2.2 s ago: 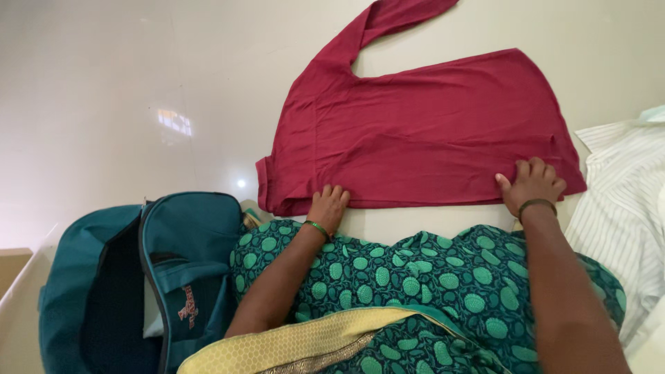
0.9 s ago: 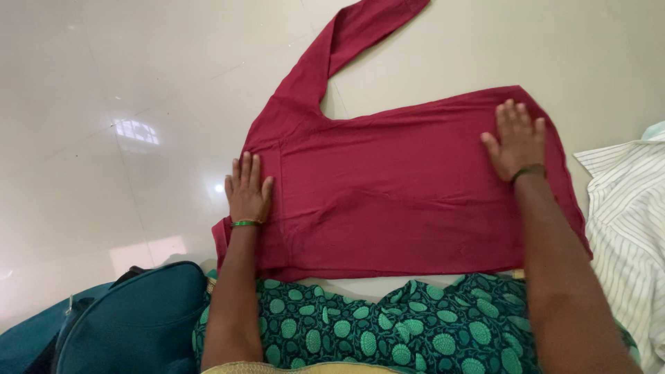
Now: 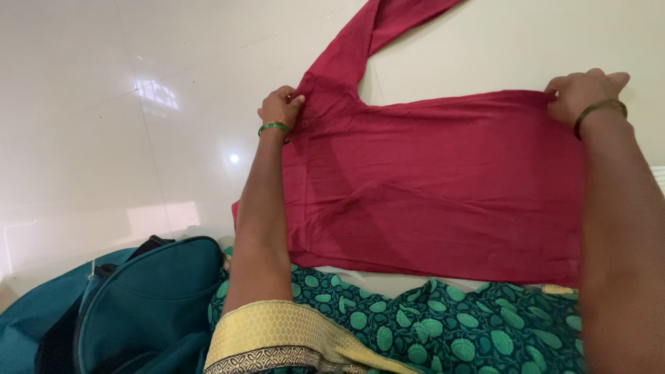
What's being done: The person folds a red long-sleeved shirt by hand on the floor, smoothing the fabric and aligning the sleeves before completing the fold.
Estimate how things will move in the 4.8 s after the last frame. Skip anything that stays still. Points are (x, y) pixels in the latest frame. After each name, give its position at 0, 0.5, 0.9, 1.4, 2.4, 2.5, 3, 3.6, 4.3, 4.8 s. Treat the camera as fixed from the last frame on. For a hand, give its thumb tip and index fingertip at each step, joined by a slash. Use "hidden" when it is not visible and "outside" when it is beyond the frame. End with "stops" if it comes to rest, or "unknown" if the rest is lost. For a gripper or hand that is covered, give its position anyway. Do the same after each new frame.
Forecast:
red long-sleeved shirt: (426, 182) (436, 219) (421, 241) (432, 247) (433, 233) (431, 234) (431, 249) (436, 243) (442, 245) (438, 241)
left hand: (304, 100)/(295, 94) (271, 189)/(276, 186) (283, 262)/(289, 260) (263, 216)/(257, 211) (307, 205)/(289, 182) (301, 188)/(286, 173) (342, 189)/(349, 185) (316, 230)/(318, 222) (324, 229)/(294, 195) (308, 213)/(289, 192)
right hand: (558, 107)/(550, 99) (594, 180)/(587, 188) (568, 234)/(559, 234) (572, 228)/(558, 217) (526, 203)/(568, 179) (526, 202)/(566, 177) (522, 204)/(562, 178) (526, 193)/(570, 169) (534, 203)/(574, 177) (584, 179)/(587, 195)

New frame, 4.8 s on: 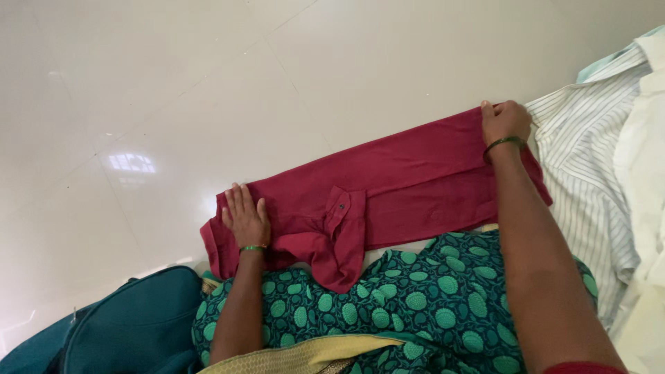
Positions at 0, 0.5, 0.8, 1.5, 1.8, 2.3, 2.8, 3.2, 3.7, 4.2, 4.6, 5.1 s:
red long-sleeved shirt: (382, 192) (379, 184) (383, 184) (384, 195) (381, 196) (377, 208) (372, 214) (358, 255) (353, 252) (363, 229) (381, 207) (385, 193)
left hand: (262, 200)/(241, 185) (261, 199)/(232, 184) (262, 198)/(231, 185) (281, 205)/(262, 184) (259, 206)/(233, 190) (266, 223)/(240, 205) (278, 251)/(272, 237) (264, 250)/(262, 240) (283, 272)/(283, 240) (270, 264)/(281, 236) (263, 223)/(264, 217) (264, 195)/(266, 189)
right hand: (486, 103)/(494, 117) (486, 93)/(494, 98) (490, 95)/(500, 100) (387, 172)/(390, 142) (455, 140)/(472, 112) (386, 197)/(377, 177) (375, 209)/(383, 199) (447, 303)/(442, 292) outside outside/(441, 369) (519, 145)/(522, 139) (489, 142)/(500, 132)

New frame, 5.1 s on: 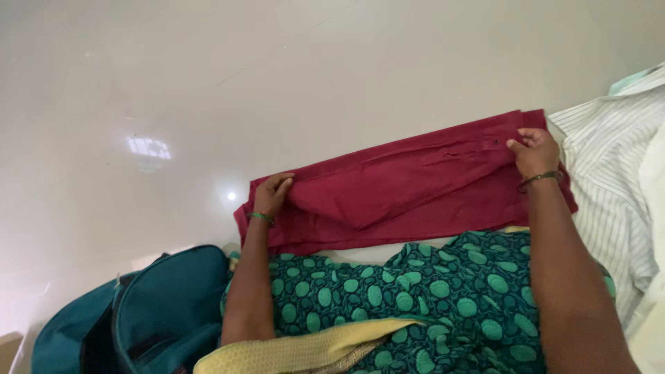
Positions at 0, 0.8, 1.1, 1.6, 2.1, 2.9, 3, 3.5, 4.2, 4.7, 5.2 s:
red long-sleeved shirt: (405, 187) (402, 190) (404, 194) (397, 194) (397, 195) (393, 197) (391, 197) (390, 200) (392, 190) (398, 192) (392, 193)
left hand: (290, 181)/(291, 176) (289, 173)/(284, 166) (353, 195)/(340, 171) (324, 200)/(301, 180) (335, 219)/(299, 188) (310, 199)/(290, 177) (303, 197)/(282, 177) (334, 208)/(311, 183) (334, 204)/(311, 180) (333, 205)/(312, 180) (422, 182)/(414, 155)
right hand: (509, 143)/(520, 134) (502, 141)/(520, 127) (439, 149)/(457, 125) (435, 160)/(460, 131) (431, 159)/(457, 130) (394, 181)/(407, 148) (394, 180)/(407, 147) (394, 180)/(407, 148) (410, 175)/(426, 140) (462, 159)/(488, 130) (458, 160)/(480, 129)

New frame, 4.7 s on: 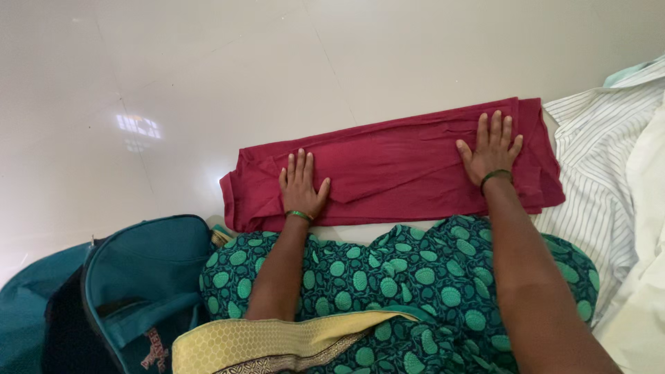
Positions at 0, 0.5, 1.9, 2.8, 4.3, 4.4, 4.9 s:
red long-sleeved shirt: (393, 171) (386, 172) (384, 161) (382, 159) stops
left hand: (327, 179)/(308, 153) (417, 162)/(411, 134) (367, 194)/(364, 167) (335, 177)/(348, 160) (348, 172)/(349, 166) stops
right hand: (458, 142)/(486, 115) (454, 144)/(479, 114) (488, 160)/(498, 139) (506, 127)/(501, 125) (483, 123)/(505, 110) (476, 129)/(504, 117) (491, 128)/(497, 133)

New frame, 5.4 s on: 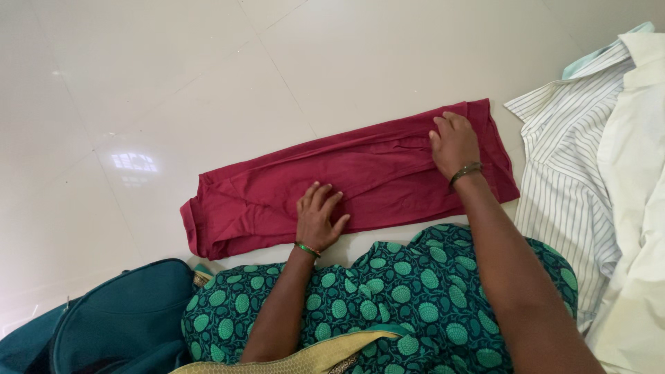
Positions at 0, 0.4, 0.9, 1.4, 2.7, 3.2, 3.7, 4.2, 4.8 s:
red long-sleeved shirt: (353, 179) (354, 182) (353, 184) (355, 182) (351, 180) (353, 183) (351, 188) (288, 193) (293, 192)
left hand: (341, 212)/(336, 194) (329, 204)/(334, 201) (335, 206)/(334, 193) (341, 208)/(335, 185) (367, 209)/(350, 181) (371, 203)/(353, 176) (413, 196)/(404, 166) (290, 181)/(312, 170) (298, 191)/(300, 176)
right hand: (432, 132)/(437, 118) (460, 128)/(465, 123) (451, 120)/(463, 100) (464, 126)/(501, 110) (459, 155)/(468, 148) (462, 156)/(464, 144) (457, 160)/(474, 154) (297, 203)/(303, 179) (390, 176)/(386, 170)

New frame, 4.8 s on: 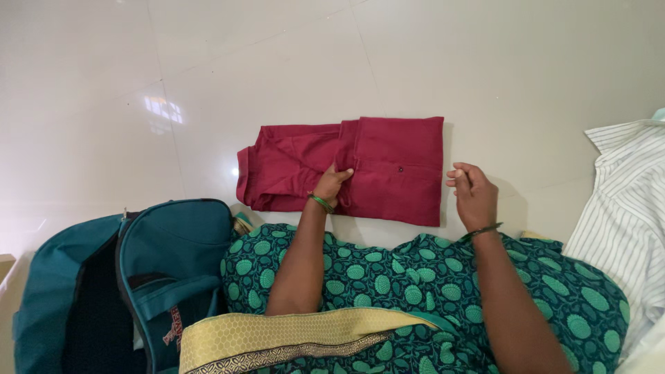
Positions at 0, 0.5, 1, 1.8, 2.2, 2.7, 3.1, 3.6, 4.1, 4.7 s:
red long-sleeved shirt: (348, 168) (342, 175) (335, 175) stops
left hand: (354, 168)/(357, 154) (342, 172)/(343, 157) (331, 175)/(315, 148) (361, 184)/(351, 156) (364, 181)/(352, 154) (362, 182)/(352, 154) (363, 181)/(352, 154) (406, 169)/(407, 143) (367, 146)/(360, 124) (371, 180)/(367, 155)
right hand: (459, 171)/(454, 166) (430, 179)/(435, 165) (398, 191)/(408, 160) (389, 161)/(399, 131) (392, 148)/(407, 122) (383, 195)/(382, 160) (414, 225)/(399, 212) (390, 182)/(398, 151) stops

